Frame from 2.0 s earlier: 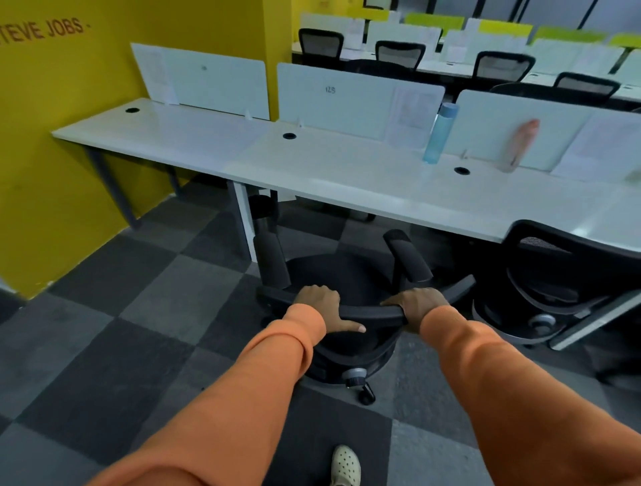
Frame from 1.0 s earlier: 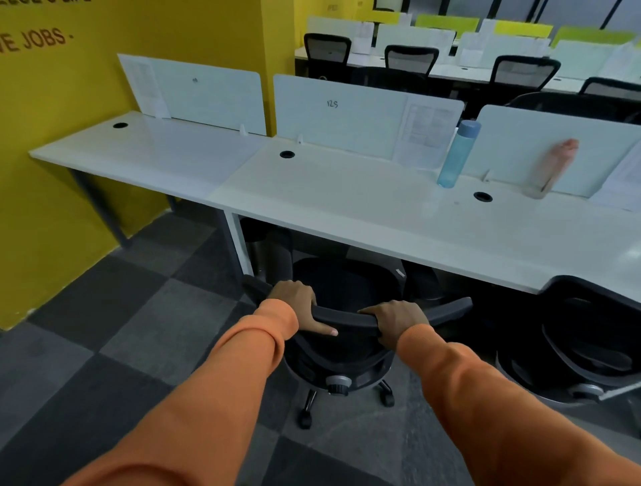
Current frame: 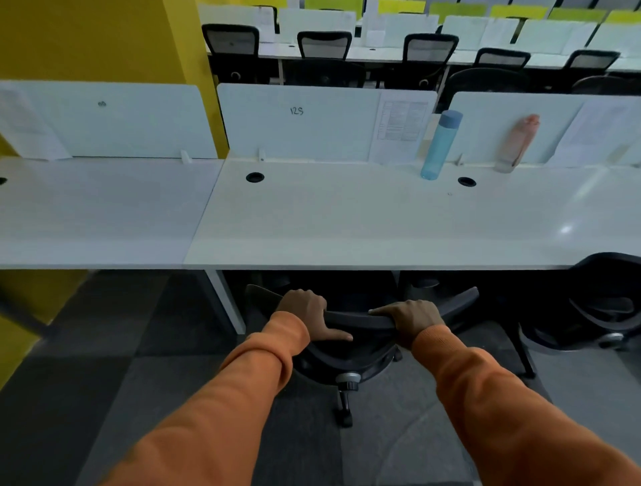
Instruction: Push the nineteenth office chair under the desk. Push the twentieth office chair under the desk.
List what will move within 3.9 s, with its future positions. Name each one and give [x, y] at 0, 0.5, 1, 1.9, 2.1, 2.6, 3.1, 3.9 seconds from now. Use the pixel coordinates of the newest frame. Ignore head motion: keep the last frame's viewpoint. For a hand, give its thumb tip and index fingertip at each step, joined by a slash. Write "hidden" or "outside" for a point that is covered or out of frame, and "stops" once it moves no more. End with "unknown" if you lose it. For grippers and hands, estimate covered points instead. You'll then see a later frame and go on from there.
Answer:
black mesh office chair: [349, 341] [347, 336] [368, 358] [317, 386] hidden hidden hidden hidden
left hand: [349, 336]/[312, 318] [346, 329]/[311, 310] [337, 327]/[316, 294] outside outside unknown
right hand: [384, 319]/[368, 304] [383, 314]/[367, 299] [368, 330]/[371, 307] outside outside unknown

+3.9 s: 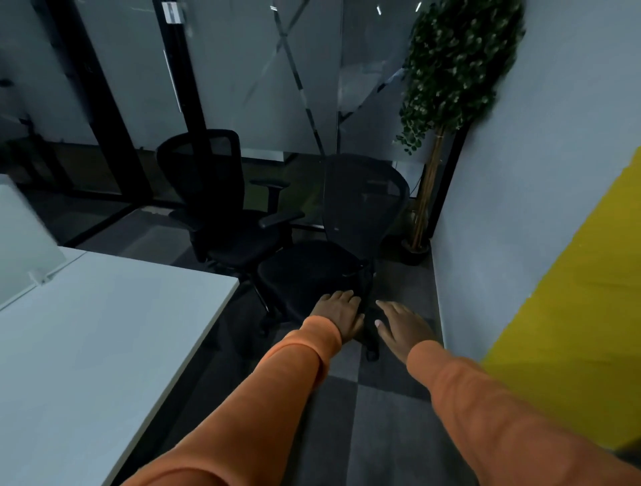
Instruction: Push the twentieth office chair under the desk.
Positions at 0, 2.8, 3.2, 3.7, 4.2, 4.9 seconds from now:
black mesh office chair: [335, 251] [336, 248] [344, 278] [363, 310] [395, 370] outside
left hand: [363, 312]/[357, 293] [388, 232]/[382, 228] [374, 255]/[347, 253] [398, 297]/[355, 293] [456, 381]/[405, 382] outside
right hand: [378, 318]/[379, 297] [407, 230]/[414, 204] [389, 251]/[381, 240] [409, 293]/[396, 281] [461, 364]/[435, 345] outside

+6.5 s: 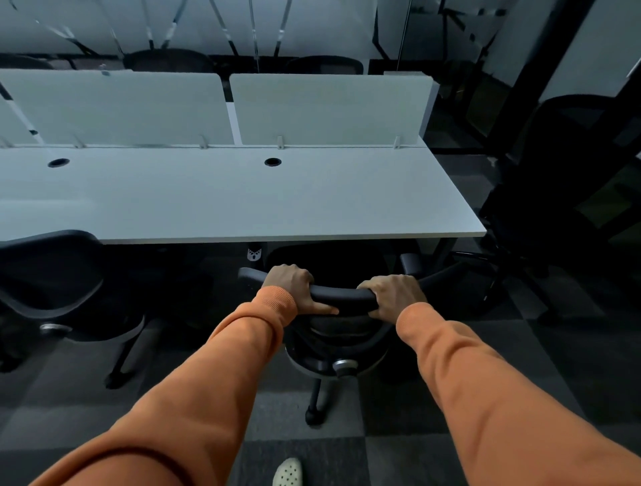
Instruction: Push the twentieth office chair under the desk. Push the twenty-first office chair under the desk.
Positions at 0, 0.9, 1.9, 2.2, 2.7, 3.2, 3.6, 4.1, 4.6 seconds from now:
black mesh office chair: [339, 316] [308, 254] [377, 254] [377, 254] [377, 254] hidden hidden hidden hidden
left hand: [337, 308]/[302, 292] [318, 226]/[295, 240] [547, 274]/[546, 260] [609, 293]/[604, 275] outside/[638, 244] outside outside outside outside
right hand: [366, 307]/[357, 285] [339, 256]/[336, 234] [548, 282]/[549, 260] [606, 296]/[611, 273] outside outside outside outside outside

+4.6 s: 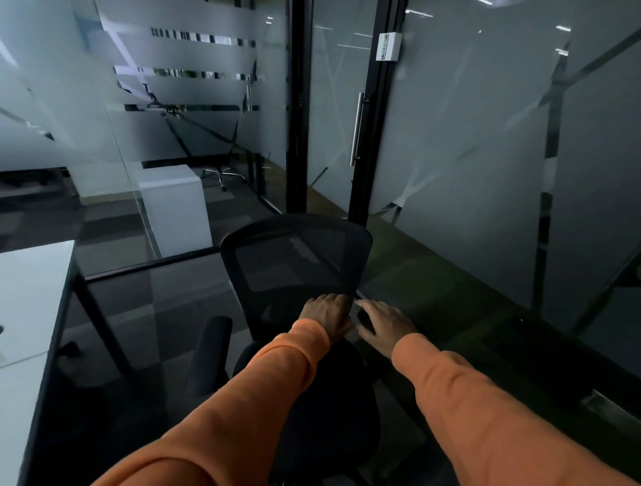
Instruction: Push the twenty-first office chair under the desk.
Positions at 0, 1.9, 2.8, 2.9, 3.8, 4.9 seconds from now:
black mesh office chair: [295, 331] [328, 325] [328, 397] [333, 410] outside outside
left hand: [349, 313]/[345, 299] [430, 286]/[418, 271] [397, 409]/[377, 390] [385, 419]/[367, 400] outside unknown

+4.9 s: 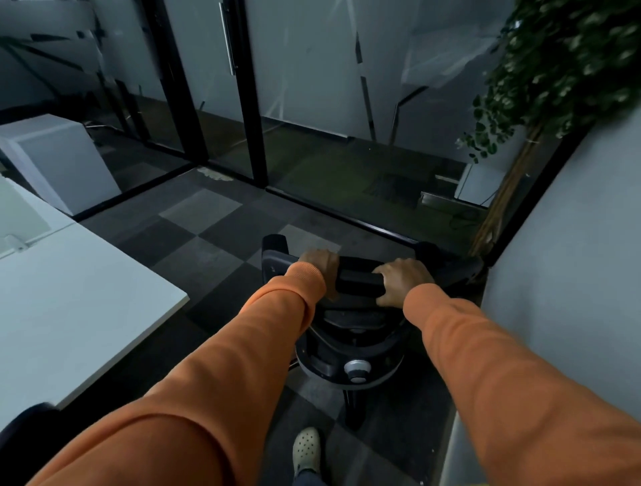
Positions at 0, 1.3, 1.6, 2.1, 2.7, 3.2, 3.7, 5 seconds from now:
black mesh office chair: [353, 313] outside outside hidden hidden hidden hidden hidden
left hand: [331, 294]/[325, 276] outside outside unknown
right hand: [379, 300]/[374, 283] outside outside unknown

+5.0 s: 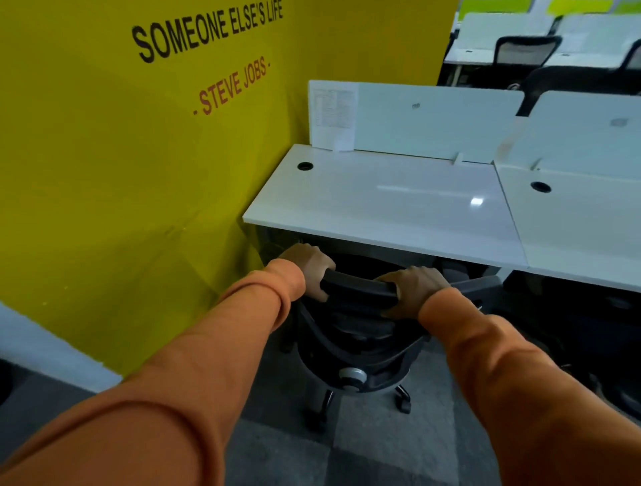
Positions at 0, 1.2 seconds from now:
black mesh office chair: [359, 323] [354, 276]
left hand: [329, 298]/[329, 283] [342, 253]/[326, 242]
right hand: [381, 311]/[372, 277] [374, 258]/[376, 240]

